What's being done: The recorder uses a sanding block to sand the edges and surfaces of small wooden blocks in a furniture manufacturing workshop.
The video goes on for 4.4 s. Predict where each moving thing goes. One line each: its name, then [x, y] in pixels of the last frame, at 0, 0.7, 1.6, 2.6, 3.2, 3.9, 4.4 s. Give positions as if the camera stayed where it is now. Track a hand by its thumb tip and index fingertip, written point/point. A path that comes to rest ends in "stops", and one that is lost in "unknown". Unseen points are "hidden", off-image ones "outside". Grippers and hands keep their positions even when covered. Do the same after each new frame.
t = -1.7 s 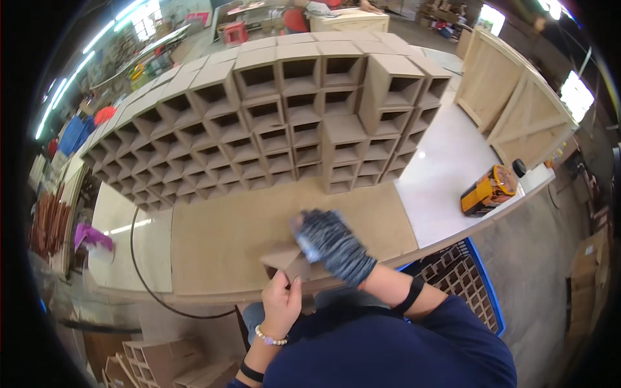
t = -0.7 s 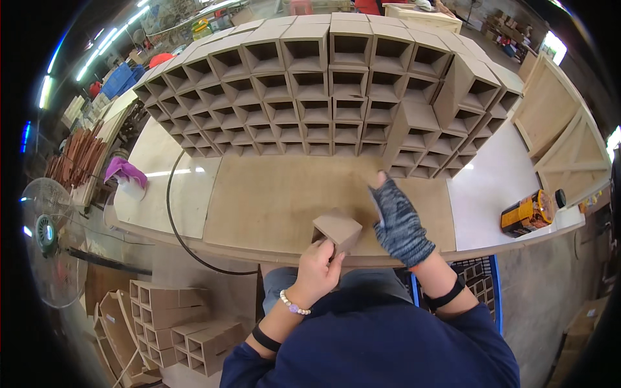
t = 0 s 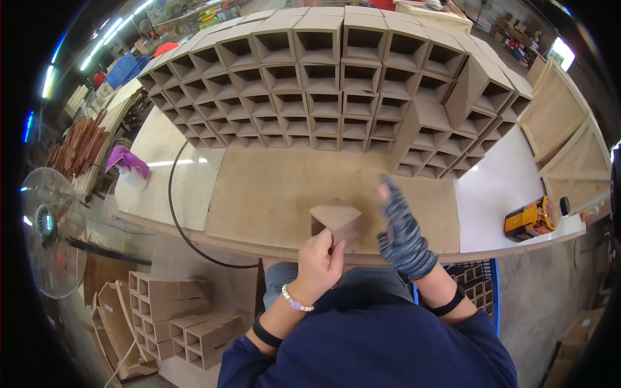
small square wooden box: [336, 222] [336, 226] [341, 250] [330, 235] [336, 243] [325, 237] [326, 233]
sandpaper sheet: [385, 202] [380, 208] [366, 225] [363, 236] [373, 219] [356, 241] [397, 201]
left hand: [344, 243]/[339, 237] [341, 242]/[339, 231] [320, 230]/[336, 230] [323, 245]/[326, 223] [320, 255]/[324, 231] [317, 257]/[320, 232] [281, 223]/[312, 214]
right hand: [383, 223]/[381, 189] [379, 206]/[374, 189] [363, 229]/[349, 215] [362, 231]/[349, 211] [372, 221]/[360, 201] [362, 242]/[345, 223] [392, 215]/[405, 184]

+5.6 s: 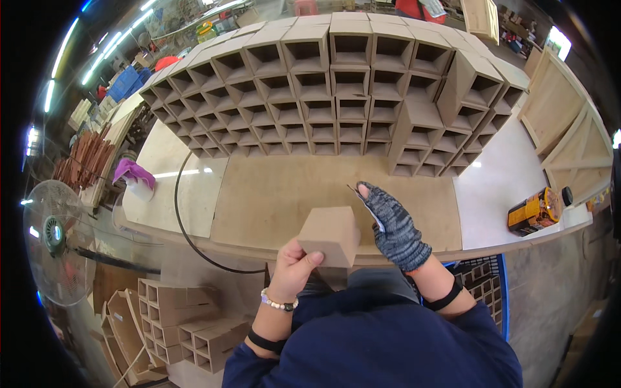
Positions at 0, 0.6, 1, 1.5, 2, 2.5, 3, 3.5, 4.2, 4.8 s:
small square wooden box: [329, 236] [315, 227] [319, 231] [342, 230] [341, 233] [329, 229] [335, 237] [319, 235] [330, 241] [332, 229]
sandpaper sheet: [368, 207] [343, 237] [346, 236] [372, 216] [378, 213] [383, 199] [376, 208] [352, 240] [380, 210] [370, 205]
left hand: [318, 253]/[322, 236] [336, 243]/[340, 235] [345, 238]/[342, 244] [350, 249]/[351, 243] [352, 251]/[346, 253] [311, 239]/[320, 221] [320, 246]/[325, 225] [313, 251]/[315, 229] [310, 253]/[317, 231] [338, 242]/[336, 247]
right hand: [364, 219]/[356, 196] [346, 227]/[336, 207] [345, 232]/[336, 212] [368, 223]/[357, 205] [384, 216]/[372, 196] [390, 216]/[387, 177] [369, 213]/[359, 188] [354, 235]/[338, 213] [383, 213]/[375, 190] [373, 204]/[365, 183]

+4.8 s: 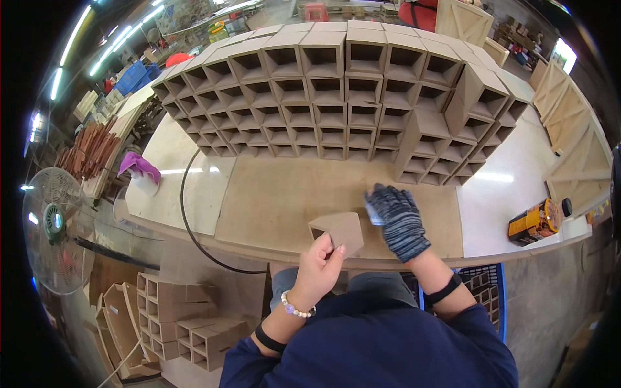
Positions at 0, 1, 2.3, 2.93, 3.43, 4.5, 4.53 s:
small square wooden box: [338, 233] [332, 237] [325, 251] [179, 358] [187, 348] [179, 350] [179, 350]
sandpaper sheet: [375, 210] [353, 226] [373, 223] [383, 210] [398, 211] [405, 226] [408, 226]
left hand: [343, 246]/[341, 250] [344, 253]/[333, 260] [313, 273]/[313, 245] [180, 360]/[178, 353] [184, 348]/[176, 342] [288, 221]/[284, 225] [288, 223]/[284, 226]
right hand: [378, 210]/[370, 190] [353, 227]/[346, 209] [377, 222]/[359, 208] [402, 225]/[381, 204] [410, 229]/[401, 205] [417, 220]/[402, 216] [418, 221]/[403, 217]

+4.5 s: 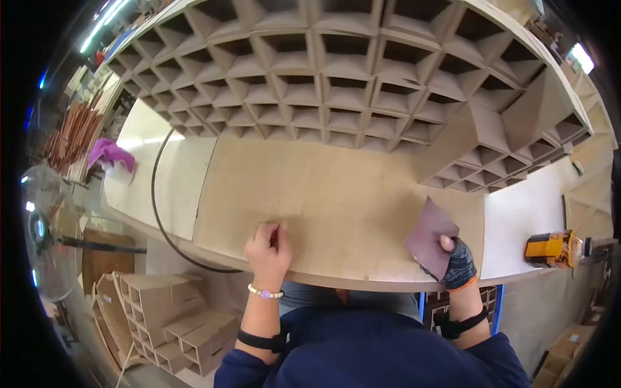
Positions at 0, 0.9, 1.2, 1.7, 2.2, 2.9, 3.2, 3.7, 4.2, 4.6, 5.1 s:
small square wooden box: [478, 136] [481, 128] [466, 120] [263, 226] [316, 247] [338, 232] [347, 219] [349, 238] [341, 250] [346, 252] [339, 250]
sandpaper sheet: [431, 238] [417, 252] [420, 248] [396, 221] [349, 232] [374, 222] [401, 209] [413, 215] [373, 264] [377, 252] [381, 240]
left hand: [283, 222]/[278, 226] [479, 134]/[471, 139] [438, 122]/[439, 136] [233, 214]/[250, 195] [296, 235]/[311, 228] [332, 244]/[337, 231] [365, 229]/[349, 219] [358, 250]/[355, 239] [364, 273]/[357, 271] [360, 273]/[355, 269] [351, 266]/[348, 251]
right hand: [445, 238]/[424, 223] [427, 256]/[409, 229] [426, 253]/[410, 228] [396, 228]/[389, 214] [340, 238]/[334, 224] [386, 237]/[366, 211] [410, 235]/[399, 199] [406, 235]/[406, 203] [372, 262]/[362, 243] [379, 246]/[371, 223] [382, 241]/[373, 218]

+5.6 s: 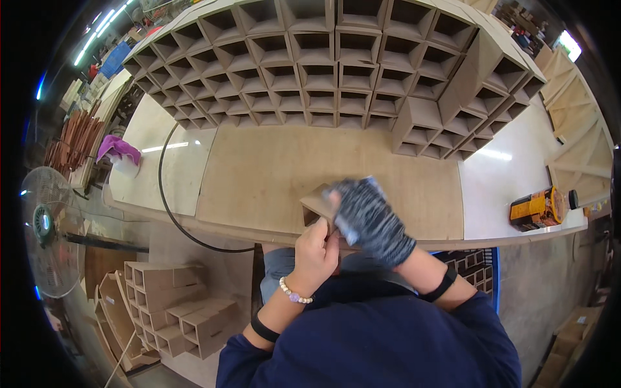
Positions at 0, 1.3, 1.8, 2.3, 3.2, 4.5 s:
small square wooden box: [318, 207] [322, 226] [323, 233] [323, 209] [325, 221] [315, 206]
sandpaper sheet: [347, 219] [360, 222] [356, 226] [355, 204] [358, 216] [343, 218]
left hand: [337, 233]/[330, 230] [309, 232]/[323, 216] [312, 235]/[326, 219] [334, 231]/[336, 218] [298, 216]/[314, 208] [335, 228]/[332, 211]
right hand: [344, 214]/[335, 193] [358, 224]/[338, 209] [358, 227]/[335, 218] [353, 203]/[338, 180] [364, 215]/[346, 191] [355, 208]/[344, 179]

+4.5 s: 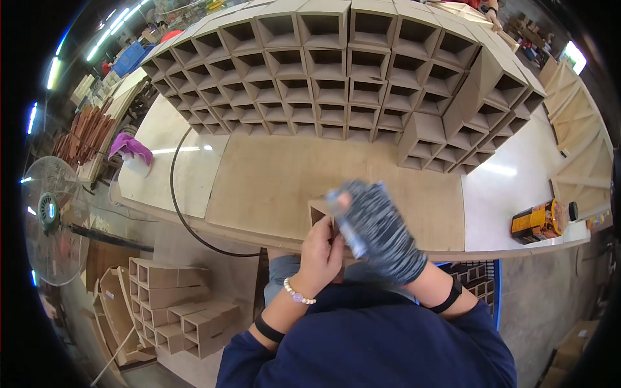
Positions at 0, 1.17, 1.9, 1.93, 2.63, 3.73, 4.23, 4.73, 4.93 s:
small square wooden box: [322, 214] [327, 220] [341, 219] [343, 220] [332, 224] [337, 221] [323, 220] [339, 220] [319, 220]
sandpaper sheet: [349, 227] [352, 228] [370, 213] [375, 202] [399, 176] [376, 203] [350, 243] [372, 208] [349, 234]
left hand: [341, 236]/[339, 220] [350, 243]/[346, 234] [352, 245]/[345, 235] [351, 244]/[345, 234] [341, 238]/[334, 222] [348, 247]/[341, 230] [346, 246]/[341, 243] [347, 246]/[342, 243] [342, 242]/[335, 242]
right hand: [361, 217]/[352, 189] [353, 225]/[343, 203] [363, 221]/[352, 202] [372, 211]/[364, 191] [397, 199]/[407, 160] [374, 207]/[370, 189] [353, 238]/[337, 216] [371, 217]/[363, 194] [355, 222]/[343, 200]

